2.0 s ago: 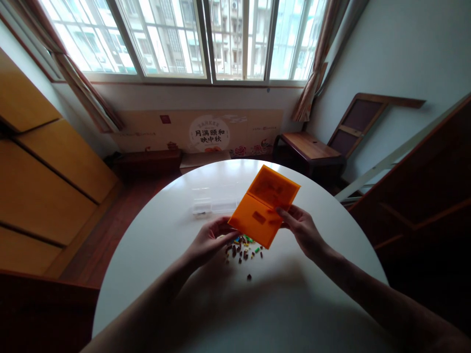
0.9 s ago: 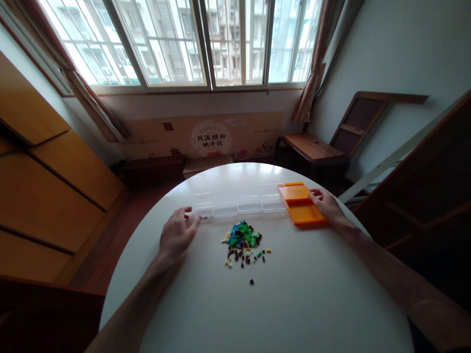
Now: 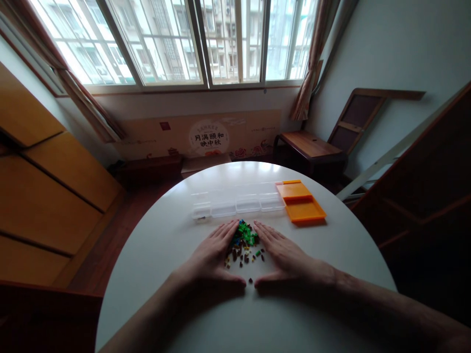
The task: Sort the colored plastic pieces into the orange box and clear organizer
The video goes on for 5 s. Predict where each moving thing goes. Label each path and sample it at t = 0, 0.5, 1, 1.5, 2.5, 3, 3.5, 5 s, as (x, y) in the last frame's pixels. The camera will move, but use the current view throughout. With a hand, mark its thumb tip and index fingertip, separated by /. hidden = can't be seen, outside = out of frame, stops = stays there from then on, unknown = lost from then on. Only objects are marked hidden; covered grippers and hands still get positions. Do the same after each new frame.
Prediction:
pile of colored plastic pieces: (244, 239) (245, 241) (250, 243) (239, 250) (147, 281) (145, 281) (156, 282) (172, 272)
left hand: (242, 285)/(242, 221) (247, 286)/(245, 222) (254, 268)/(252, 221) (230, 275)/(233, 225) (135, 268)/(141, 248) (132, 271)/(141, 250) (154, 297)/(156, 250) (256, 277)/(251, 234)
right hand: (255, 288)/(250, 227) (246, 266)/(244, 224) (252, 260)/(249, 224) (231, 278)/(236, 222) (144, 288)/(148, 258) (143, 301)/(153, 255) (176, 292)/(178, 256) (264, 263)/(259, 230)

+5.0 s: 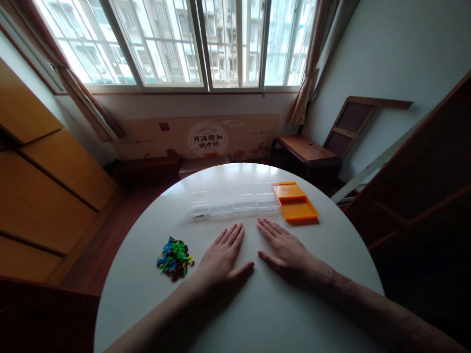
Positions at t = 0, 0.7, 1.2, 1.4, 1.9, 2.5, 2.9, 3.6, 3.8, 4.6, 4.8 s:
pile of colored plastic pieces: (175, 258) (175, 258) (176, 261) (185, 257) (243, 244) (246, 236) stops
small green plastic piece: hidden hidden hidden hidden hidden hidden hidden hidden hidden (252, 223) (254, 213)
left hand: (252, 266)/(248, 228) (246, 267)/(245, 232) (182, 279)/(178, 230) (198, 269)/(195, 230) (253, 254)/(251, 223) (242, 249)/(247, 219) (241, 246)/(240, 227) (236, 239)/(235, 232) (237, 238)/(236, 234) (233, 228)/(233, 231) (233, 226)/(233, 228)
right hand: (259, 253)/(256, 224) (261, 253)/(257, 225) (261, 254)/(257, 225) (262, 253)/(258, 226) (266, 245)/(262, 224) (257, 238)/(254, 221) (248, 240)/(244, 226) (252, 231)/(250, 231) (252, 231)/(250, 230) (252, 228)/(251, 228) (257, 217)/(256, 218)

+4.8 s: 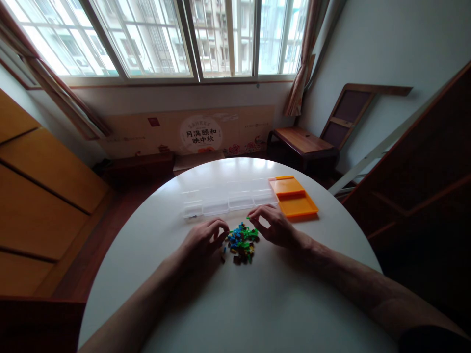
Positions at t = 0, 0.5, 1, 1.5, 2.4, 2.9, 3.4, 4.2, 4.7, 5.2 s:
small green plastic piece: (249, 217) (263, 200) (263, 201) (254, 199) (253, 199) (269, 193) (279, 202) stops
right hand: (252, 221)/(252, 223) (266, 201)/(264, 202) (266, 200)/(264, 198) (249, 225)/(246, 222) (256, 199)/(253, 198) (271, 194)/(271, 196) (291, 210)/(288, 207) (286, 210)/(281, 210) (284, 212)/(280, 212) (253, 229)/(252, 222)

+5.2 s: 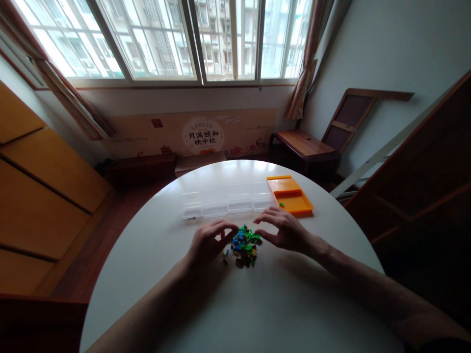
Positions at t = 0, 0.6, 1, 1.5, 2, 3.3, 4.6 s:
small green plastic piece: hidden (264, 212) (287, 200) stops
left hand: (237, 233)/(239, 232) (243, 238)/(245, 232) (241, 236)/(244, 233) (245, 249)/(249, 239) (248, 255)/(253, 246) (249, 262)/(253, 245) (240, 237)/(241, 237)
right hand: (258, 232)/(257, 225) (269, 214)/(268, 216) (290, 197)/(289, 199) (261, 242)/(261, 239) (260, 241)/(261, 240) (269, 228)/(267, 226) (290, 199)/(292, 201)

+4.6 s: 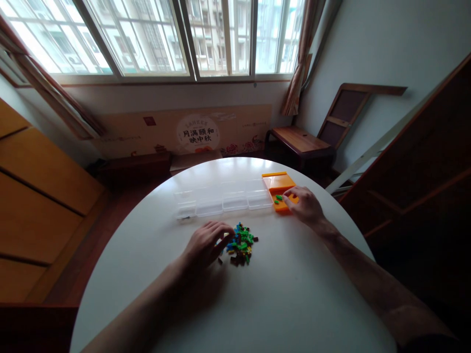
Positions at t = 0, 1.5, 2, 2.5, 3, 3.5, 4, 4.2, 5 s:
small green plastic piece: hidden (272, 203) (278, 204) (285, 204) stops
left hand: (232, 236)/(233, 236) (232, 239)/(235, 236) (231, 243)/(231, 245) (234, 245)/(236, 245) (237, 242)/(236, 241) (243, 241)/(243, 241) (237, 249)/(239, 248) (236, 251)/(241, 251) (236, 248)/(243, 245)
right hand: (283, 196)/(285, 198) (273, 205)/(275, 208) (266, 217)/(266, 220) (251, 251)/(245, 247) (249, 249)/(246, 246) (247, 244)/(247, 243) (276, 202)/(277, 203) (280, 200)/(281, 199) (252, 247)/(249, 246)

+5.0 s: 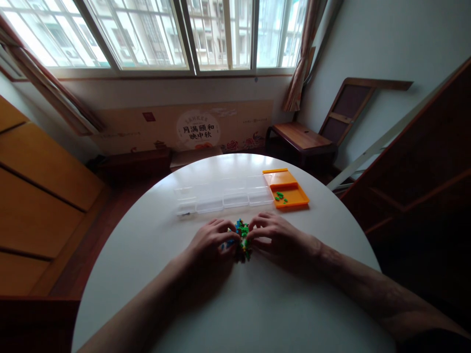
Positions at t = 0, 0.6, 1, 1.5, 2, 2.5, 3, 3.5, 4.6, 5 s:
small green plastic piece: hidden hidden hidden hidden hidden hidden (247, 233) (275, 197) (290, 202) (290, 202)
left hand: (235, 245)/(241, 242) (233, 243)/(238, 242) (237, 241)/(239, 241) (241, 243)/(240, 241) (234, 238)/(233, 238) (237, 236)/(236, 233) (240, 238)/(242, 236) (232, 238)/(235, 237) (236, 240)/(238, 239) (236, 240)/(239, 238)
right hand: (251, 244)/(248, 243) (250, 240)/(250, 240) (254, 233)/(254, 233) (246, 241)/(246, 241) (282, 194)/(279, 192) (251, 231)/(251, 226) (245, 239)/(245, 235) (275, 200)/(278, 202) (251, 235)/(248, 235) (249, 238)/(247, 236)

